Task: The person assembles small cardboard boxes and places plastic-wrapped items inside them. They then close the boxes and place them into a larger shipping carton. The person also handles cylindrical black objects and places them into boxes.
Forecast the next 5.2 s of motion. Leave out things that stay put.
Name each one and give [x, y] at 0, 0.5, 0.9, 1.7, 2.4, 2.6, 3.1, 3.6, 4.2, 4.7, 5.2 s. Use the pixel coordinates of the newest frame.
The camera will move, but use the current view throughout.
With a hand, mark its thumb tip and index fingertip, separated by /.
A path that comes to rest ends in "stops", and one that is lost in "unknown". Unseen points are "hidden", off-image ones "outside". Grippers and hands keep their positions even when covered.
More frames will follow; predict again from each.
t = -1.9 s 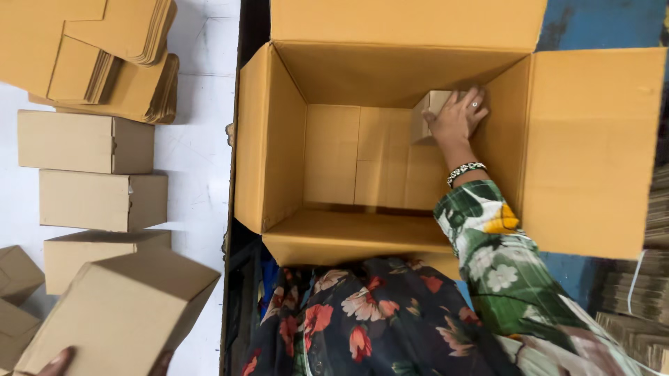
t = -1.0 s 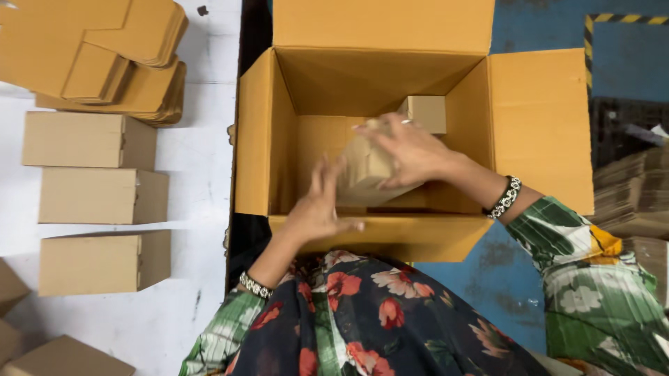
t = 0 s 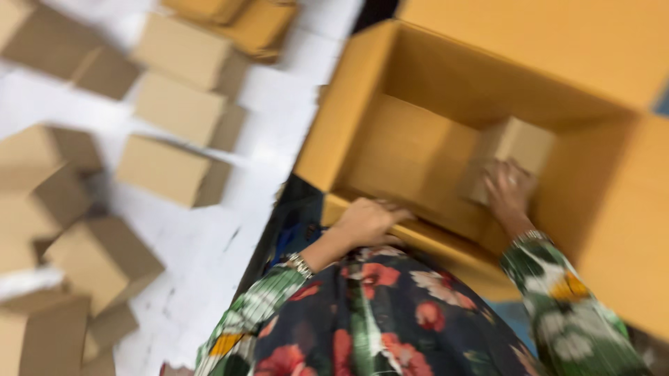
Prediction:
small brown cardboard box: [491, 182] [510, 178] stops
small brown cardboard box: [188, 111] [188, 111] [166, 162] [158, 179] [400, 113] [487, 157] [485, 190] [478, 201] [483, 211] [497, 215] [453, 205]
small brown cardboard box: [172, 171] [172, 171] [172, 171] [172, 171] [172, 171] [172, 171] [172, 171] [172, 171] [172, 171] [172, 171] [181, 227]
left hand: [399, 241]/[407, 212] [239, 155]/[170, 110] [219, 137]/[161, 100] [204, 168]/[150, 152] [339, 172]/[311, 117] [385, 218]/[394, 181] [388, 215]/[399, 183] [388, 222]/[398, 189] [384, 237]/[394, 206] [379, 216]/[362, 182] [174, 207]/[155, 210]
right hand: [489, 188]/[483, 168] [460, 186]/[483, 141] [415, 199]/[436, 163] [243, 184]/[238, 113] [436, 169]/[459, 71] [503, 190]/[515, 116] [492, 220]/[489, 163] [490, 238]/[486, 187] [447, 220]/[448, 217] [443, 194]/[444, 193] [294, 237]/[279, 182]

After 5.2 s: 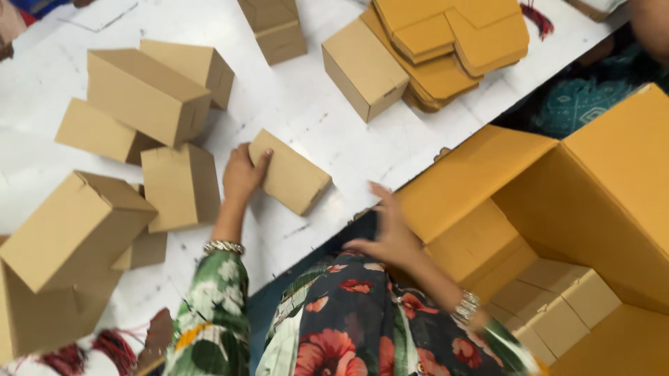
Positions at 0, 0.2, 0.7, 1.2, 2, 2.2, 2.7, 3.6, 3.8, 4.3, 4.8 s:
small brown cardboard box: [290, 172] [296, 173] [405, 196] [581, 255] [513, 238] [517, 236] [533, 233] stops
small brown cardboard box: [364, 69] [364, 69] [342, 63] [333, 85] [310, 149] [310, 149] [403, 196] [489, 260] [488, 269] [496, 272] [495, 256]
left hand: [270, 151]/[250, 143] [280, 149]/[262, 142] [352, 89]/[335, 31] [357, 74]/[342, 45] [312, 195]/[321, 128] [313, 196]/[346, 149] [411, 226]/[455, 155] [428, 272]/[430, 241] [425, 276]/[425, 245] [436, 269]/[452, 252] [289, 27]/[221, 6]
right hand: [357, 241]/[377, 190] [297, 223]/[325, 162] [416, 238]/[466, 183] [579, 275]/[659, 266] [484, 252]/[506, 218] [485, 249]/[511, 216] [403, 244]/[473, 160] [475, 280]/[509, 241] [467, 287]/[497, 251] [464, 276]/[492, 244] [484, 253]/[512, 241]

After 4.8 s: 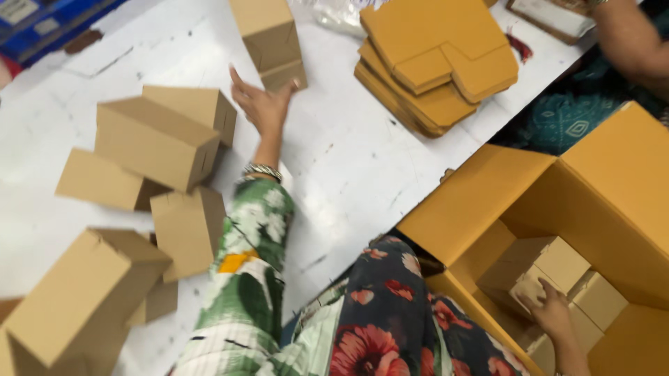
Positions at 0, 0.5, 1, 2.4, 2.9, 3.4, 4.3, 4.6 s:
small brown cardboard box: [266, 29] [251, 17] [278, 89] outside [594, 309] [560, 303] [546, 311] [575, 318]
small brown cardboard box: [283, 77] [274, 80] [280, 146] [349, 159] [349, 159] [349, 159] [349, 159] [343, 164]
left hand: [304, 82]/[235, 68] [300, 67]/[249, 87] [296, 166]/[247, 140] [482, 234]/[493, 195] [355, 210]/[348, 197] [368, 217]/[359, 200] [327, 166]/[311, 116] [333, 171]/[321, 122]
right hand: [517, 288]/[541, 271] [517, 305]/[535, 300] [497, 239]/[501, 226] [646, 341]/outside [559, 314]/[562, 260] [521, 329]/[516, 313] [492, 311]/[487, 296] [498, 285]/[502, 269]

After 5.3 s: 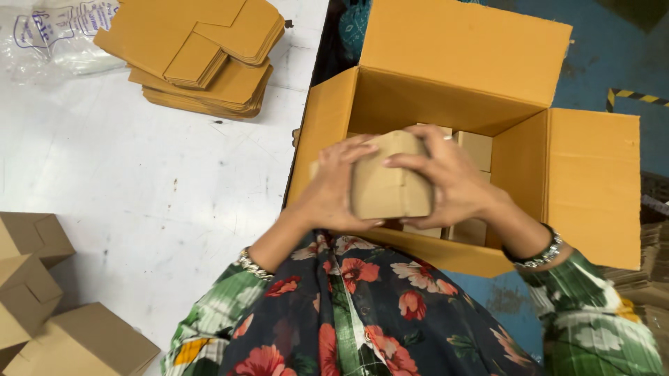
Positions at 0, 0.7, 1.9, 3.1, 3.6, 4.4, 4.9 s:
small brown cardboard box: [389, 175] [384, 147] [392, 153] stops
small brown cardboard box: hidden hidden hidden outside [92, 226] [250, 316] [411, 178]
left hand: [379, 217]/[370, 146] [366, 238]/[356, 217] [397, 199]/[394, 183] outside outside outside/[224, 348] [251, 365]/[240, 346]
right hand: [407, 219]/[390, 154] [384, 175]/[368, 144] [391, 182]/[383, 164] outside/[55, 367] [76, 218]/[50, 154] [248, 299]/[235, 249] [408, 185]/[418, 146]

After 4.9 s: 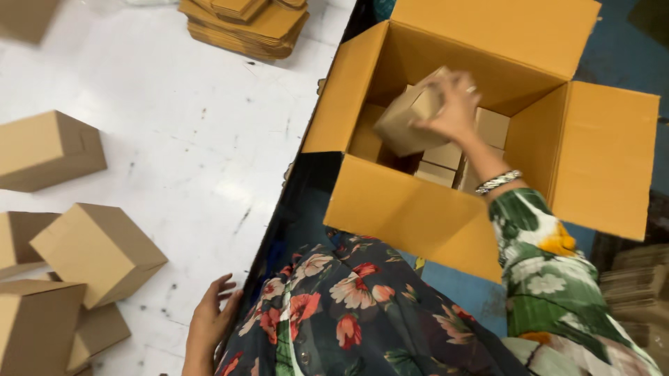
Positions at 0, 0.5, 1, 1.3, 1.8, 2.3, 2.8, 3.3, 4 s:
small brown cardboard box: [416, 115] [377, 144] [415, 149] hidden hidden hidden hidden hidden hidden
small brown cardboard box: [37, 329] [37, 329] [37, 329] [37, 329] [20, 349] [184, 283] [204, 279] [198, 254] [188, 300]
left hand: [241, 291]/[231, 275] [270, 335]/[260, 329] [267, 336]/[255, 330] outside outside [187, 360]/[111, 345] [161, 323]/[147, 312] [157, 308]/[146, 297] [151, 358]/[140, 345]
right hand: [413, 126]/[426, 85] [372, 163]/[367, 139] [389, 156]/[390, 136] [341, 132]/[344, 116] outside outside/[84, 375] [181, 356]/[119, 327] [194, 313]/[142, 314] [165, 368]/[121, 350]

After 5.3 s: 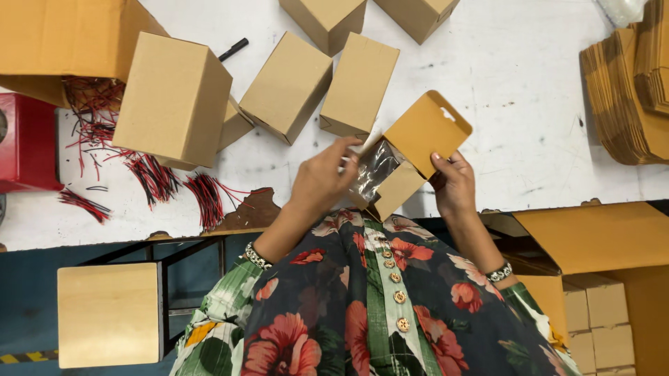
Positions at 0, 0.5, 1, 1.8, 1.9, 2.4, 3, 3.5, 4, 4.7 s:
small brown cardboard box: [389, 178] [382, 168] [383, 164] [383, 159] [383, 159] [388, 171] [378, 171] [503, 155] [548, 67] [550, 42]
small brown cardboard box: [360, 86] [360, 86] [360, 86] [360, 86] [360, 86] [360, 86] [360, 86] [360, 86] [360, 86] [394, 134]
clear plastic bag: [376, 170] [376, 170] [381, 161] [378, 153] [382, 155] [385, 169] [374, 170] [524, 145] [592, 50] [595, 20]
left hand: [353, 161]/[354, 145] [342, 160]/[344, 142] [369, 182]/[360, 164] [365, 175]/[359, 168] [365, 173]/[361, 167] [319, 168]/[317, 160] [326, 171]/[329, 148] [385, 172]/[388, 164] [344, 158]/[328, 141] [373, 182]/[357, 137]
right hand: [437, 156]/[434, 150] [419, 155]/[449, 129] [413, 197]/[422, 185] [382, 184]/[379, 172] [389, 185]/[390, 176] [435, 189]/[448, 192] [417, 217]/[429, 165] [467, 178]/[508, 172] [510, 82]/[579, 94] [456, 133]/[459, 104]

